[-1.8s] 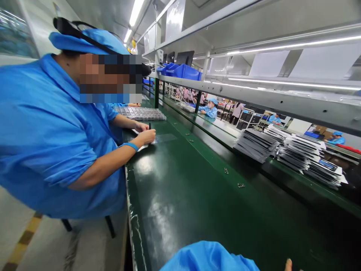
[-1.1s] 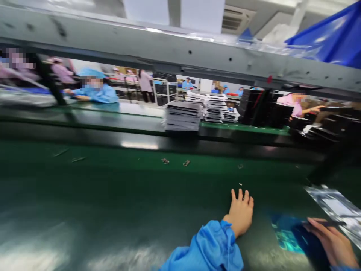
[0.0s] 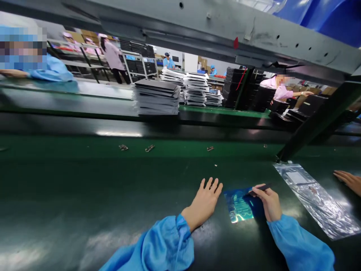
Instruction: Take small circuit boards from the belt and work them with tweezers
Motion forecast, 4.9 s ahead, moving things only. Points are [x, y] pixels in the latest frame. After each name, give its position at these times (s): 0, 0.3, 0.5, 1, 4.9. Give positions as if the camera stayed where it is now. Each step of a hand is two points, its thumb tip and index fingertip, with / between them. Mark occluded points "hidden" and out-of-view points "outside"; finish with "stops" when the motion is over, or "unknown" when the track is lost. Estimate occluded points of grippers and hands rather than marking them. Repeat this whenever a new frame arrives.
left hand: [214, 198]/[222, 186] [224, 217]/[233, 205] [227, 217]/[233, 206] [228, 222]/[233, 206] unknown

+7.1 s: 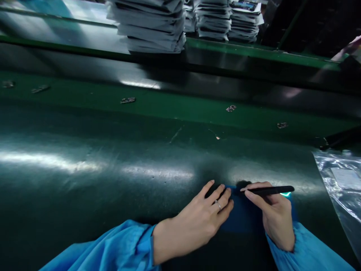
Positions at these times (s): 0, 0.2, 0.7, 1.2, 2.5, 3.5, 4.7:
black tweezers: [267, 190] [265, 191] [265, 191] [265, 191] [264, 185] [260, 180] [249, 221]
small circuit board with wire: [231, 108] [231, 108] [231, 108] [231, 108] hidden [213, 132] [232, 225]
left hand: [223, 219]/[235, 203] [224, 220]/[235, 203] [224, 219]/[235, 205] [222, 220]/[235, 205] [212, 115]/[219, 112] [208, 130]/[214, 128] [205, 262]/[218, 243]
right hand: [247, 191]/[247, 189] [246, 193]/[245, 191] [245, 193]/[243, 193] [245, 193]/[243, 192] [250, 186]/[247, 190] [246, 181]/[246, 183] [228, 226]/[227, 227]

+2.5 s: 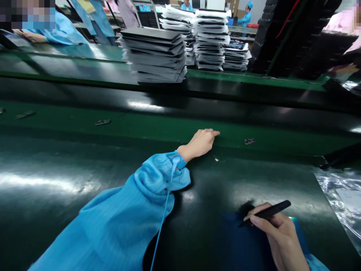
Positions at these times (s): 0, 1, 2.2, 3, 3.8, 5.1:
black tweezers: [266, 213] [262, 207] [254, 261] [253, 261] [252, 261] [252, 256]
small circuit board with wire: hidden [211, 151] outside outside outside outside
left hand: [210, 137]/[217, 133] [207, 153]/[212, 151] outside outside outside outside
right hand: [252, 214]/[250, 218] [248, 209]/[248, 210] [231, 268]/[230, 269] [230, 268]/[228, 268] [229, 269]/[227, 270] [230, 266]/[230, 267]

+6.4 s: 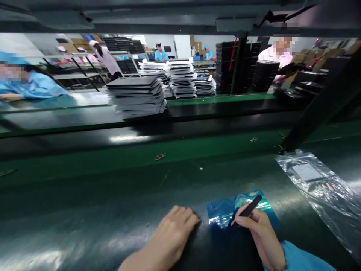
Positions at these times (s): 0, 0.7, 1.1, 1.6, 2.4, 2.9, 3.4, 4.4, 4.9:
black tweezers: [248, 210] [246, 208] [245, 207] [235, 197] [234, 195] [237, 190] [250, 188] stops
small circuit board with wire: hidden [196, 150] [148, 156] stops
small circuit board with wire: [254, 140] [254, 140] [254, 140] [254, 140] [254, 140] [254, 140] [254, 140] [209, 147] [215, 250]
left hand: [187, 222]/[196, 225] [193, 147]/[198, 143] [211, 238]/[220, 225] [210, 236]/[218, 220] [210, 236]/[217, 219] [211, 226]/[217, 214] [219, 159]/[219, 156] [212, 150]/[209, 148] [208, 255]/[222, 245]
right hand: [235, 215]/[237, 219] [234, 214]/[235, 217] [234, 212]/[235, 215] [222, 204]/[225, 204] [221, 201]/[222, 201] [226, 194]/[228, 195] [240, 191]/[241, 194] [242, 189]/[240, 194] [239, 190]/[241, 191]

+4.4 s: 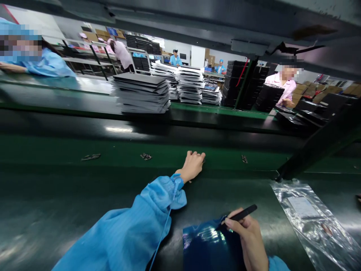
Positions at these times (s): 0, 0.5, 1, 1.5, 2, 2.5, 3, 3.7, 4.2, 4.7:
black tweezers: [239, 216] [241, 215] [218, 264] [213, 268] [212, 269] [211, 270] [215, 258] [240, 230] hidden hidden
small circuit board with wire: [203, 160] outside outside outside outside outside outside hidden hidden [163, 154]
left hand: [206, 163]/[203, 159] outside outside outside outside outside outside [170, 196]/[178, 194] [180, 153]/[180, 146] [177, 181]/[181, 173]
right hand: [231, 217]/[228, 222] [227, 218]/[229, 218] outside outside outside outside [200, 270]/outside [229, 235]/[229, 235] unknown

